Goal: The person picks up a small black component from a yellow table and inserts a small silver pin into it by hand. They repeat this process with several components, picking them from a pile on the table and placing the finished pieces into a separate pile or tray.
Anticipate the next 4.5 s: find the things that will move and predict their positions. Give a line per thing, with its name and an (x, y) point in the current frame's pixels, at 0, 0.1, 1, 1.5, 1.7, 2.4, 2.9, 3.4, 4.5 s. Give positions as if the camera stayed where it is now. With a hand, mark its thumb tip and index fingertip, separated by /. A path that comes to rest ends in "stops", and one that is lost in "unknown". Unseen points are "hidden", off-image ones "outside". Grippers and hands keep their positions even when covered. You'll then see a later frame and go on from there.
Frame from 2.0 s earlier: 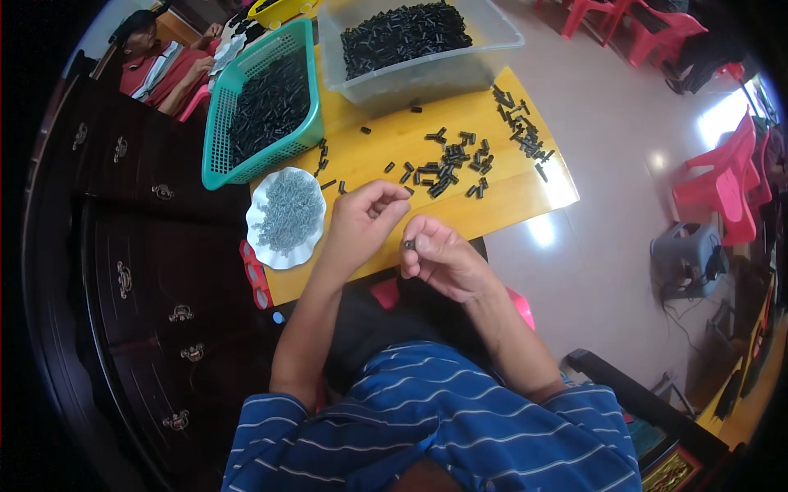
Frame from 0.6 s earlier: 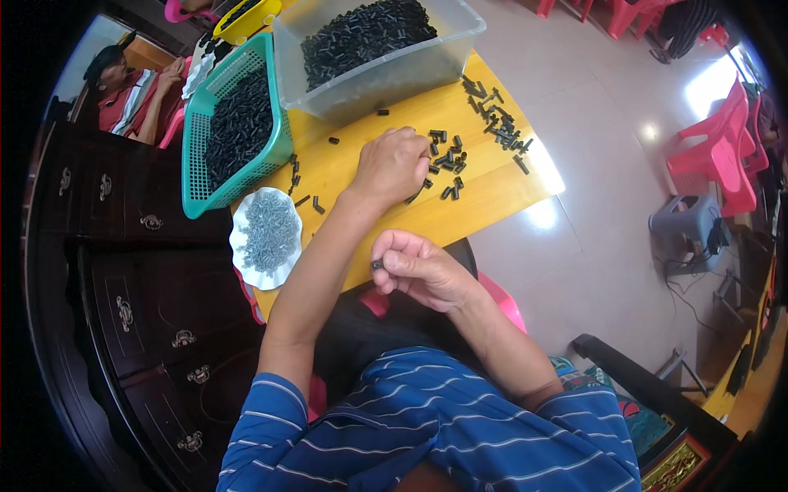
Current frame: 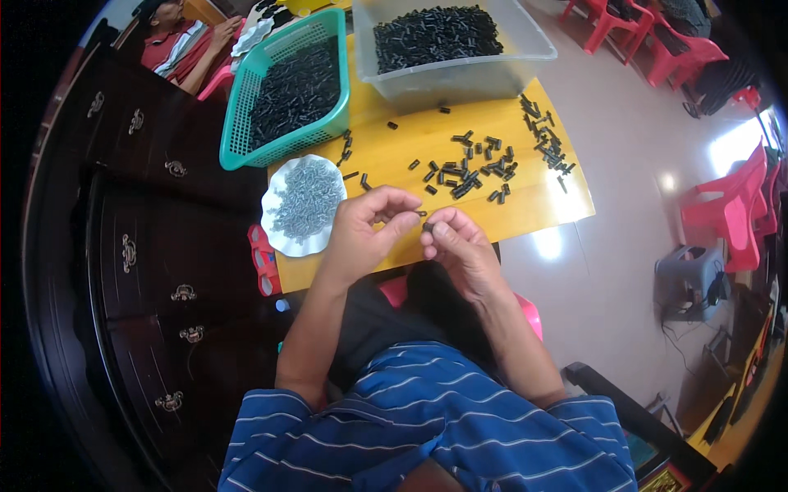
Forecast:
small black plastic sleeve: (427, 228) (427, 228) (425, 228) (424, 227) (425, 223) (405, 208) hidden hidden hidden
left hand: (410, 212)/(412, 203) (408, 219)/(409, 210) (410, 232)/(413, 222) (424, 232)/(428, 204) (426, 229)/(427, 205) (407, 218)/(405, 192) (325, 117)/(324, 83) (503, 171)/(510, 140) (529, 175)/(537, 159)
right hand: (440, 221)/(431, 220) (438, 222)/(431, 221) (425, 229)/(417, 228) (439, 220)/(422, 223) (450, 214)/(425, 217) (461, 210)/(437, 215) (457, 209)/(437, 215) (464, 241)/(445, 246) (519, 233)/(484, 239)

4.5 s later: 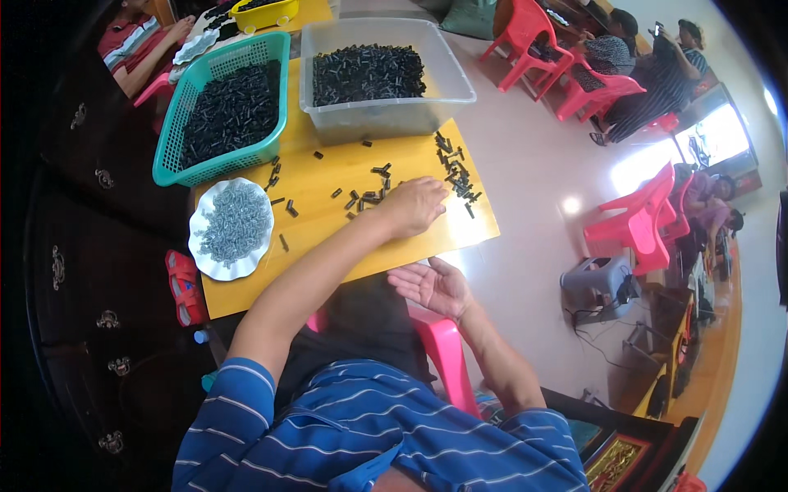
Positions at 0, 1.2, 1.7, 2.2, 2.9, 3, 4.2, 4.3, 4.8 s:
handful of black components: hidden hidden hidden (420, 274) (422, 277) (423, 279) (437, 296) (436, 289) hidden
left hand: (440, 202)/(447, 188) (436, 250)/(444, 222) (441, 281)/(451, 262) (393, 242)/(393, 214) (410, 293)/(410, 261) (416, 298)/(418, 271) (366, 250)/(366, 225) (363, 252)/(363, 230) (363, 252)/(363, 233)
right hand: (430, 255)/(397, 262) (433, 248)/(406, 247) (442, 248)/(423, 244) (426, 253)/(405, 256) (417, 259)/(400, 262) (414, 258)/(398, 262) (437, 270)/(422, 278) (438, 263)/(423, 269) (419, 52)/(412, 60)

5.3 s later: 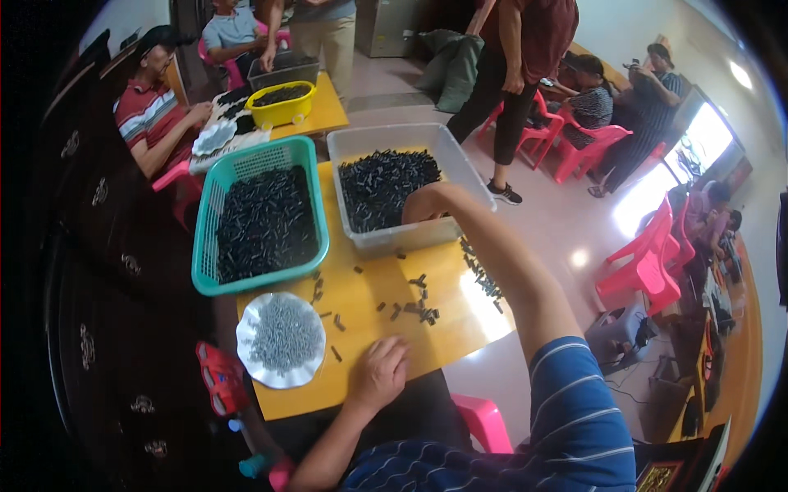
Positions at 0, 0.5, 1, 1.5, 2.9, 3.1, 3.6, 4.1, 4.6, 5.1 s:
handful of black components: hidden hidden hidden hidden hidden hidden (425, 210) (436, 200) (457, 166) (477, 272)
left hand: (405, 357)/(407, 343) (410, 353)/(411, 342) (405, 265)/(405, 236) (398, 231)/(389, 231) (397, 231)/(392, 232) (399, 231)/(393, 231) (399, 231)/(392, 231) (398, 231)/(390, 232) (410, 259)/(410, 221) (432, 333)/(396, 279)
right hand: (411, 229)/(412, 231) (441, 191)/(437, 189) (430, 206)/(428, 204) (403, 215)/(406, 231) (389, 222)/(389, 238) (380, 223)/(382, 226) (400, 199)/(412, 208) (411, 179)/(424, 194) (450, 131)/(444, 150) (483, 241)/(473, 254)

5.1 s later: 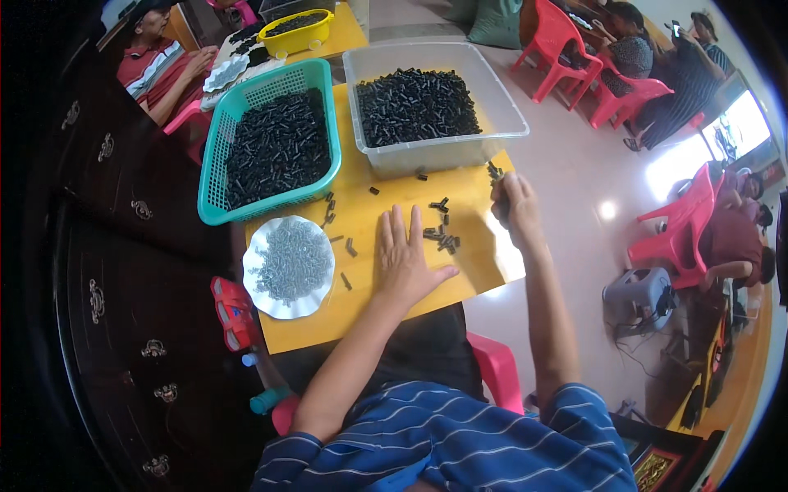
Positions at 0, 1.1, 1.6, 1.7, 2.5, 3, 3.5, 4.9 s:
handful of black components: (500, 203) (456, 224) (457, 225) (456, 225) (462, 226) (449, 221) stops
left hand: (448, 266)/(411, 205) (456, 248)/(435, 195) (461, 246)/(436, 194) (461, 246)/(437, 194) (460, 247)/(439, 193) (457, 248)/(436, 194) (402, 228)/(390, 194) (395, 265)/(400, 252)
right hand: (508, 168)/(497, 183) (473, 202)/(470, 197) (475, 205)/(466, 189) (475, 205)/(467, 186) (485, 204)/(493, 185) (464, 195)/(462, 172) (485, 233)/(478, 224) (426, 285)/(416, 279)

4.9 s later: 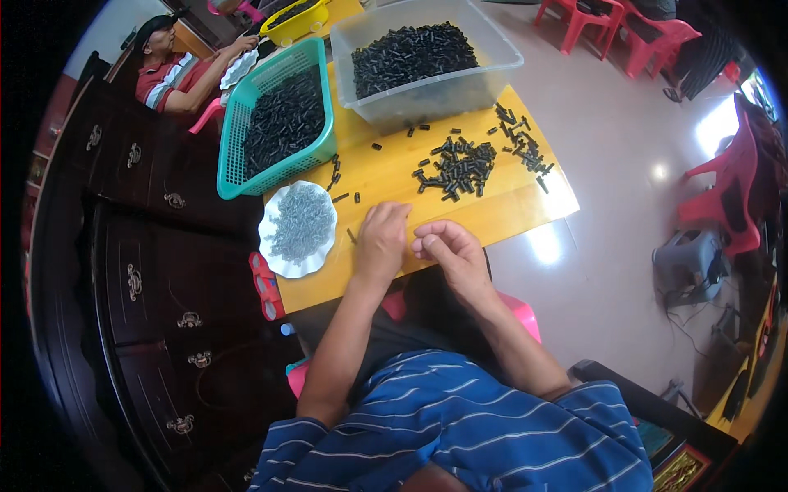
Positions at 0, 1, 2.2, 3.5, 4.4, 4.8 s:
small black plastic sleeve: hidden (465, 220) (425, 241) (419, 243) (425, 237) (429, 235)
left hand: (403, 218)/(407, 204) (435, 210)/(438, 185) (455, 196)/(454, 190) (413, 243)/(416, 220) (434, 197)/(432, 183) (400, 224)/(402, 215)
right hand: (428, 235)/(418, 230) (479, 212)/(471, 212) (438, 235)/(434, 231) (426, 239)/(418, 232) (436, 230)/(428, 227) (434, 233)/(431, 226)

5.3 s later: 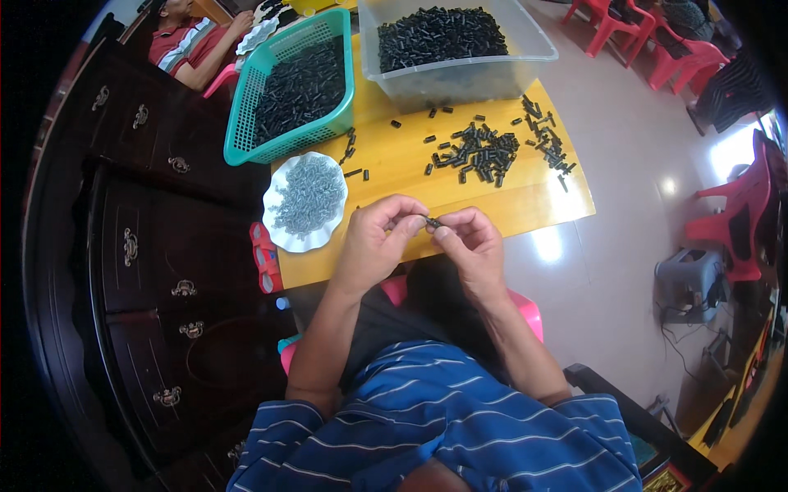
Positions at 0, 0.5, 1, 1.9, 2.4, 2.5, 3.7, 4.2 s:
left hand: (418, 217)/(422, 211) (422, 223)/(424, 216) (422, 228)/(429, 189) (441, 235)/(440, 211) (437, 237)/(443, 211) (429, 236)/(436, 215) (355, 151)/(357, 136) (366, 176)/(369, 163)
right hand: (439, 228)/(441, 219) (440, 230)/(441, 222) (442, 226)/(435, 215) (455, 217)/(430, 221) (446, 217)/(426, 224) (444, 218)/(423, 228) (430, 228)/(421, 248) (430, 227)/(421, 247)

